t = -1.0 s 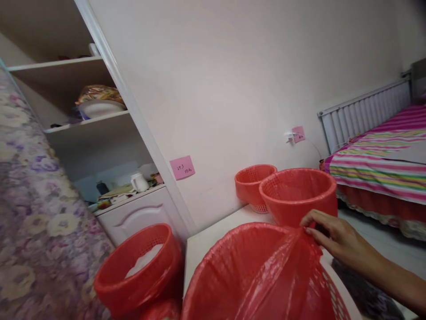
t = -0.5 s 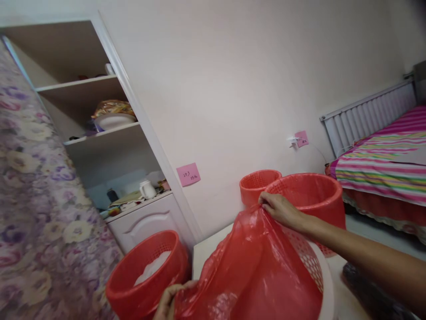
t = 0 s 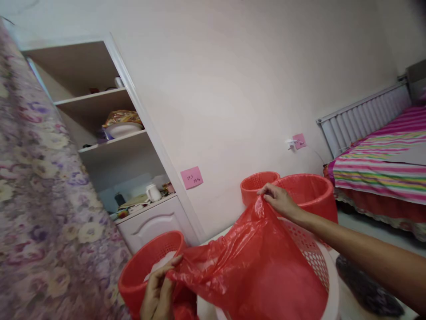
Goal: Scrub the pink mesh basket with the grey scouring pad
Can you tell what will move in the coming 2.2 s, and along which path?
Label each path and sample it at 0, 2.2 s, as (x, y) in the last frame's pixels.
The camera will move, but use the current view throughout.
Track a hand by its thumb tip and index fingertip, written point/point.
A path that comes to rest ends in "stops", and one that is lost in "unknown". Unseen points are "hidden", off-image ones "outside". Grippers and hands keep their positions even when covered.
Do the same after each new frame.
red plastic bag: (256, 265) (255, 249)
left hand: (172, 269)/(175, 265) (171, 220)/(168, 215)
right hand: (265, 197)/(260, 196) (295, 169)/(293, 163)

